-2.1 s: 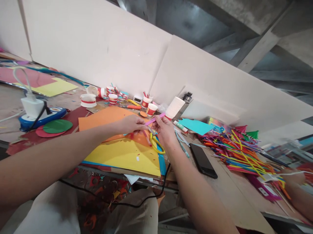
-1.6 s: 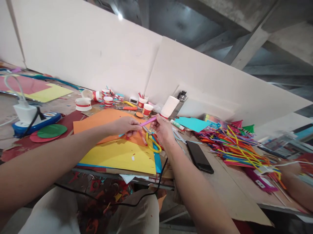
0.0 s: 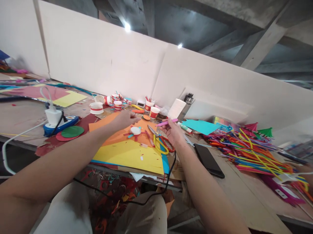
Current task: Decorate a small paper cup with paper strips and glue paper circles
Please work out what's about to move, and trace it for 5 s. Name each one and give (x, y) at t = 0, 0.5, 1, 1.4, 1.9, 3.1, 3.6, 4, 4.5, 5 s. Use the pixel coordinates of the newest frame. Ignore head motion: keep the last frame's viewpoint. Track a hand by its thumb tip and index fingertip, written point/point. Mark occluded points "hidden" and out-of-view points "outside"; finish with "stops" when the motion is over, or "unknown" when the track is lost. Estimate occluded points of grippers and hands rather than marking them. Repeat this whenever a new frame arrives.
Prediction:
pink marker pen: (168, 122) (163, 125) (159, 125) (160, 125) (163, 121) (161, 122) (170, 122) (165, 122) stops
small paper cup with red and teal strips: (135, 131) (137, 130) (147, 126) (150, 126) (154, 125) (155, 126) (156, 121) (154, 120) (155, 120) (151, 118)
left hand: (140, 120)/(135, 125) (133, 128)/(128, 130) (142, 122)/(139, 125) (149, 124)/(145, 128) (151, 126)/(148, 125) (152, 128)/(150, 126) (151, 121)/(152, 122) (150, 120)/(152, 119) (150, 121)/(151, 120) (146, 117)/(148, 117)
right hand: (167, 117)/(166, 121) (155, 123)/(156, 124) (149, 123)/(153, 123) (151, 124)/(155, 121) (158, 121)/(156, 120) (157, 121)/(155, 122) (165, 118)/(164, 116) (158, 119)/(160, 117) (156, 119)/(156, 121) unknown

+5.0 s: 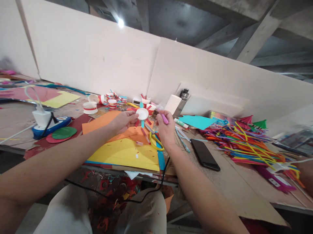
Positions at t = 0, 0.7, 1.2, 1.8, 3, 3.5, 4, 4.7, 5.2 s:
left hand: (141, 114)/(142, 114) (137, 112)/(140, 113) (139, 115)/(144, 116) (145, 119)/(145, 117) (143, 118)/(141, 120) (142, 117)/(140, 118) (145, 118)/(143, 120) (145, 118)/(144, 123) (145, 118)/(144, 123)

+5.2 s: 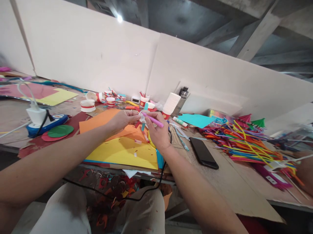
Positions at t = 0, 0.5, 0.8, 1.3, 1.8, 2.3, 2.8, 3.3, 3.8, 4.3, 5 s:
left hand: (143, 116)/(142, 121) (143, 117)/(142, 121) (144, 117)/(141, 121) (144, 117)/(141, 119) (140, 116)/(140, 118) (140, 115)/(138, 117) (140, 115)/(138, 116) (141, 116)/(139, 115) (142, 117)/(140, 117) (144, 119)/(140, 118) (145, 119)/(142, 120)
right hand: (147, 117)/(147, 115) (145, 118)/(145, 117) (145, 119)/(145, 118) (144, 119)/(145, 120) (145, 119)/(146, 121) (147, 118)/(148, 121) (149, 118)/(150, 121) (151, 117)/(152, 119) (152, 115)/(152, 117) stops

